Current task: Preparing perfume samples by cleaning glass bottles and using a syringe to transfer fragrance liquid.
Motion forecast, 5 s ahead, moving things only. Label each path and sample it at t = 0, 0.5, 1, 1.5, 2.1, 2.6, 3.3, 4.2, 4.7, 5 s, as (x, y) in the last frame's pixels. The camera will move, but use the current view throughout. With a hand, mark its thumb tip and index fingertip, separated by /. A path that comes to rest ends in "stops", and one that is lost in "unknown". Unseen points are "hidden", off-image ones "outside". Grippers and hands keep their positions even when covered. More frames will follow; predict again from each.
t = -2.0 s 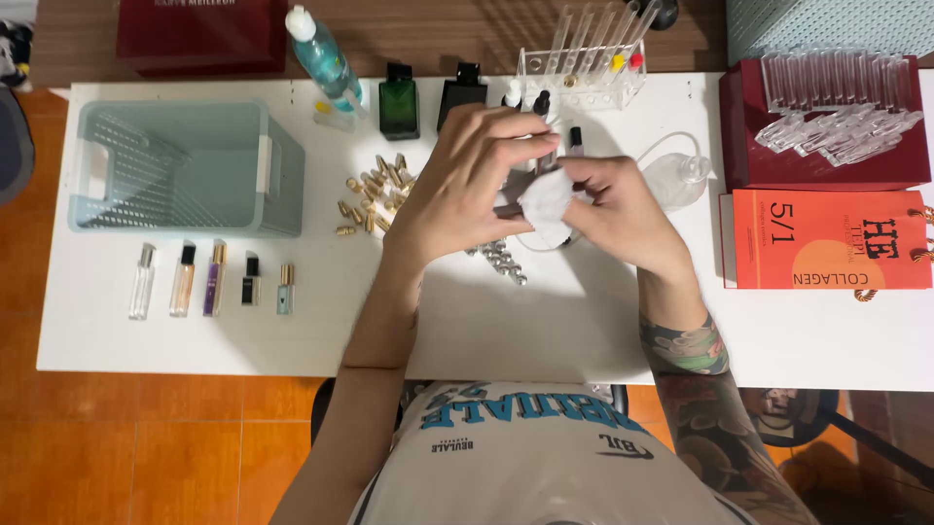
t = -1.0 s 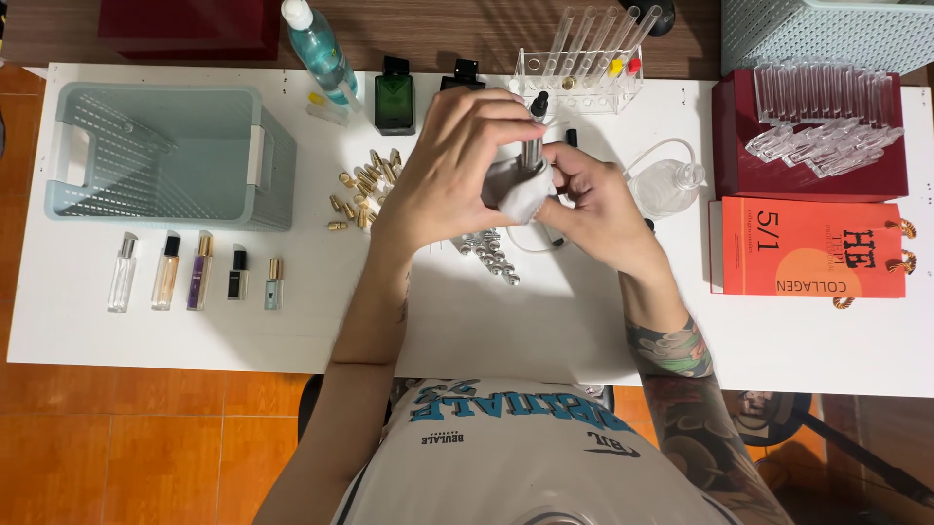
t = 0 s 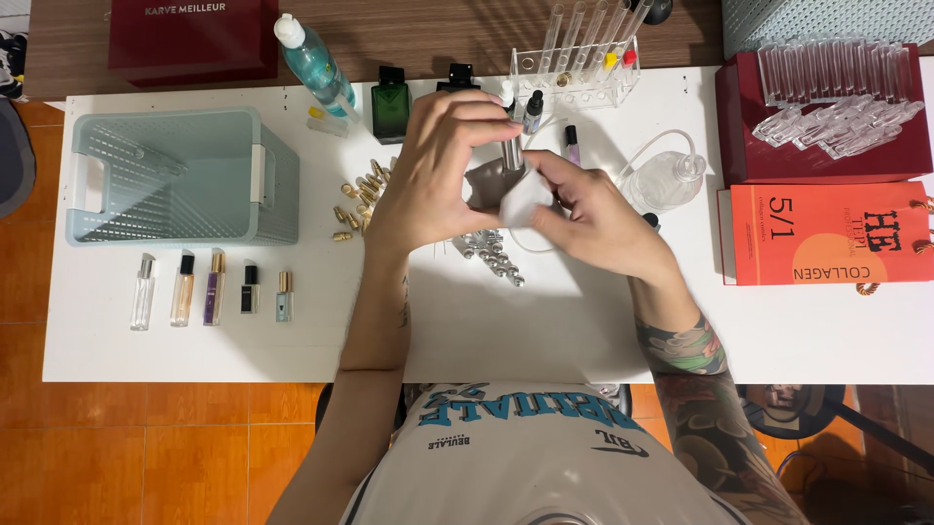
white cleaning cloth: (518, 197) (516, 182) (528, 188) (520, 192) (522, 199) (527, 203) (521, 191) (524, 189) (528, 183) (529, 178)
left hand: (520, 214)/(512, 130) (521, 219)/(513, 125) (527, 218)/(509, 124) (534, 204)/(520, 123) (537, 199)/(525, 130) (537, 206)/(527, 133) (534, 193)/(517, 120) (523, 197)/(518, 122) (528, 192)/(522, 117) (515, 184)/(518, 106)
right hand: (527, 201)/(515, 165) (528, 190)/(519, 191) (528, 190)/(516, 192) (529, 206)/(527, 165) (523, 221)/(522, 176) (536, 206)/(523, 170) (527, 205)/(519, 167) (522, 204)/(518, 168) (530, 198)/(523, 158) (531, 189)/(518, 148)

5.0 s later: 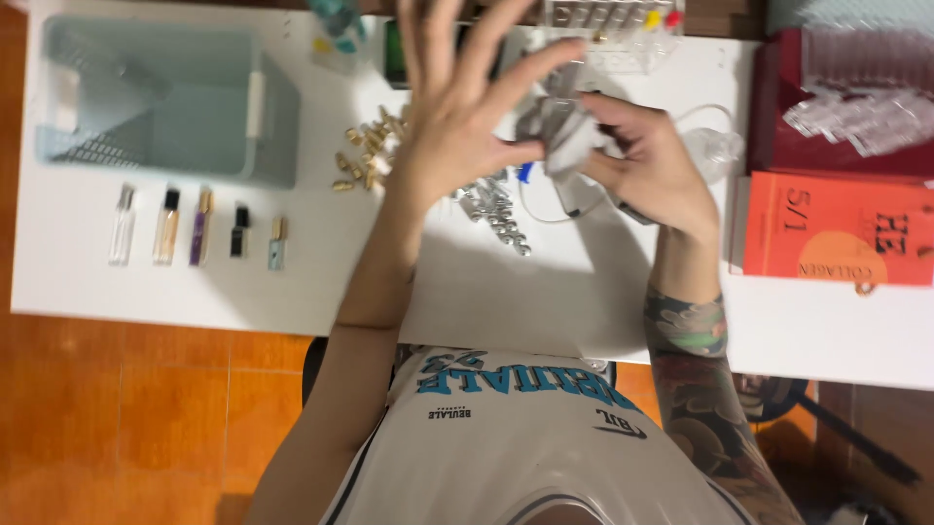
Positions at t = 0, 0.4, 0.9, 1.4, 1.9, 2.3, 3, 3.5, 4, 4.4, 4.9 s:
clear glass perfume bottle with silver top: (559, 99) (574, 84) (598, 110) (599, 108) (607, 109) (588, 96) (584, 109) (607, 158) (600, 141) (597, 141) (605, 143)
white cleaning cloth: (566, 137) (574, 139) (601, 121) (609, 111) (601, 122) (598, 122) (582, 148) (617, 159) (631, 123) (599, 135) (634, 123)
left hand: (548, 143)/(575, 50) (566, 132)/(574, 49) (595, 153)/(620, 49) (607, 166)/(622, 51) (604, 165)/(633, 59) (591, 152)/(603, 38) (583, 155)/(606, 56) (600, 210)/(631, 110) (590, 182)/(625, 86) (577, 184)/(622, 92) (597, 198)/(629, 88)
right hand: (566, 150)/(559, 102) (569, 143)/(564, 117) (594, 135)/(598, 123) (610, 133)/(605, 114) (592, 142)/(591, 123) (584, 147)/(591, 108) (579, 170)/(585, 149) (625, 163)/(597, 145) (620, 124)/(606, 117) (593, 136)/(579, 110) (619, 123)/(611, 96)

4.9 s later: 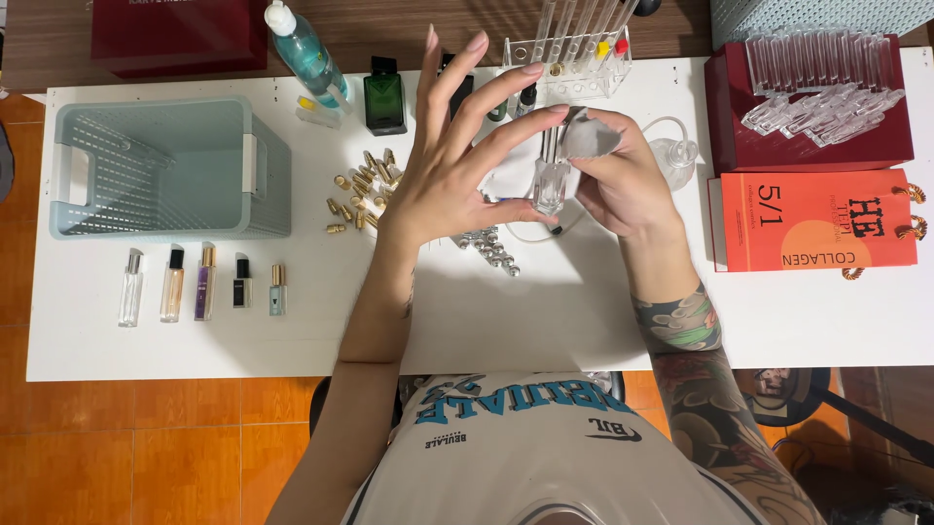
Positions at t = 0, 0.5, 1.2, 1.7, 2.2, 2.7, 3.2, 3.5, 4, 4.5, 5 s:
clear glass perfume bottle with silver top: (552, 166) (543, 166) (547, 167) (546, 161) (537, 154) (524, 134) (517, 140) (523, 144) (529, 161) (543, 151) (548, 151)
white cleaning cloth: (578, 146) (553, 144) (555, 149) (559, 152) (552, 148) (518, 153) (526, 157) (532, 156) (540, 180) (535, 170) (538, 180)
left hand: (551, 216)/(556, 117) (541, 198)/(548, 116) (544, 203)/(561, 117) (550, 220)/(553, 102) (550, 201)/(549, 107) (547, 181)/(524, 89) (531, 199)/(519, 100) (525, 197)/(535, 112) (527, 197)/(533, 124) (519, 165)/(546, 109) (511, 188)/(551, 127)
right hand: (565, 147)/(554, 124) (545, 152)/(533, 140) (554, 160)/(541, 135) (559, 159)/(541, 113) (551, 156)/(540, 116) (551, 146)/(536, 83) (545, 147)/(563, 139) (536, 162)/(527, 130) (562, 147)/(545, 145) (562, 142)/(550, 167) (547, 171)/(544, 142)

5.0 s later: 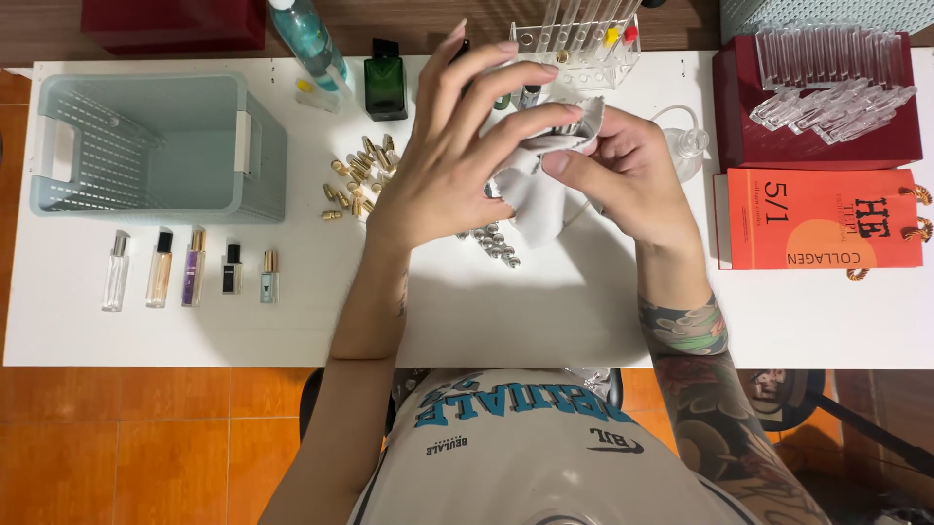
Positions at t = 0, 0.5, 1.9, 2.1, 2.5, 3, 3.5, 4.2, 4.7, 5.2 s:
clear glass perfume bottle with silver top: (555, 146) (555, 145) (556, 165) (547, 159) hidden hidden hidden (528, 147) hidden hidden
left hand: (515, 183)/(559, 120) (551, 211)/(556, 113) (544, 237)/(561, 128) (534, 221)/(570, 129) (525, 200)/(554, 120) (544, 211)/(554, 125) (528, 207)/(569, 124) (533, 200)/(555, 110) (550, 216)/(557, 112) (544, 222)/(556, 116)
right hand: (552, 166)/(550, 137) (564, 145)/(553, 136) (568, 159)/(562, 154) (555, 174)/(547, 155) (574, 149)/(555, 137) (554, 158)/(541, 158) (550, 163)/(539, 160) (565, 147)/(549, 141) (566, 143)/(558, 170) (566, 144)/(550, 166)

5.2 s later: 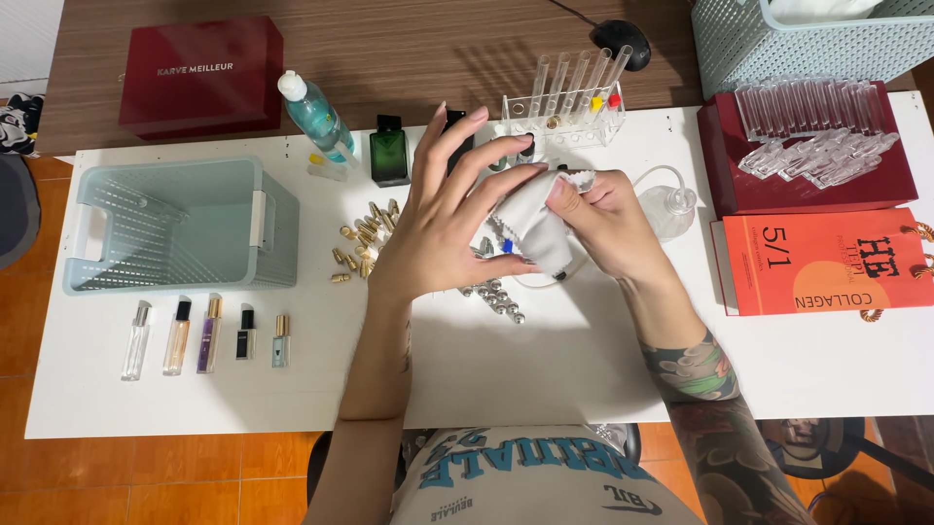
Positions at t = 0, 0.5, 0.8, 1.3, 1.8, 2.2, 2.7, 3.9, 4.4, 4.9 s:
clear glass perfume bottle with silver top: hidden hidden (543, 201) (552, 204) (519, 183) (520, 202) (509, 219) (471, 305) hidden hidden
white cleaning cloth: (537, 219) (535, 216) (534, 232) (537, 230) (516, 206) (514, 214) (526, 228) (535, 219) (494, 290) (501, 300)
left hand: (535, 262)/(536, 169) (519, 252)/(539, 168) (514, 254)/(546, 171) (513, 244)/(549, 171) (517, 216)/(507, 137) (483, 200)/(505, 156) (522, 225)/(511, 150) (507, 221)/(497, 199) unknown
right hand: (553, 190)/(540, 210) (551, 193)/(545, 217) (534, 209)/(525, 201) (535, 208)/(523, 175) (533, 207)/(519, 194) (519, 201)/(514, 189) (536, 214)/(527, 212) (560, 189)/(541, 176) (536, 262)/(514, 247) (534, 287)/(521, 275)

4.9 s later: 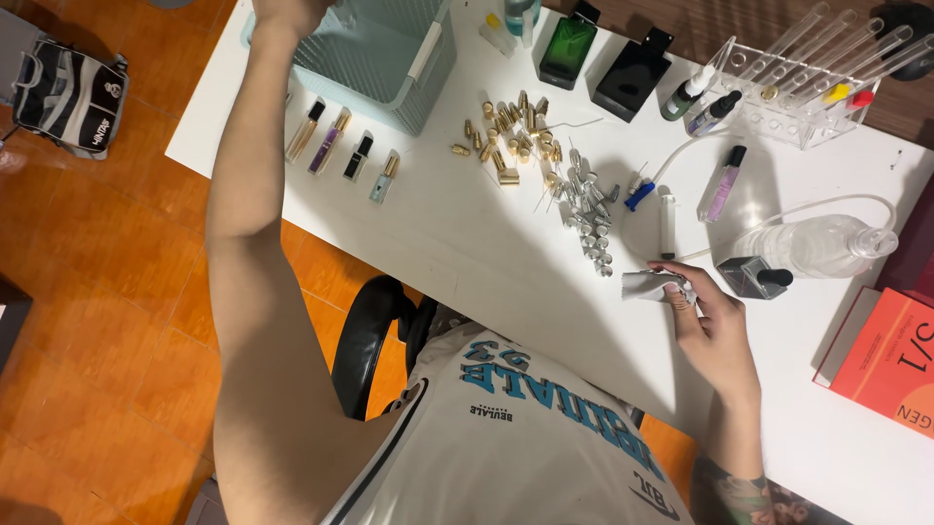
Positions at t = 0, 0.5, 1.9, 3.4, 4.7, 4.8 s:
white cleaning cloth: (655, 287) (692, 310) outside stops
clear syringe with black end: (668, 223) (668, 223) (707, 225) (854, 254) (795, 244) (795, 242)
thin clear tube with blue connector: (639, 194) (639, 194) (718, 238) (683, 236) hidden hidden
right hand: (665, 286)/(658, 267) (693, 318)/(693, 295) (671, 245)/(699, 221) (800, 252)/(849, 242) (752, 242)/(792, 233) (750, 241)/(790, 233)

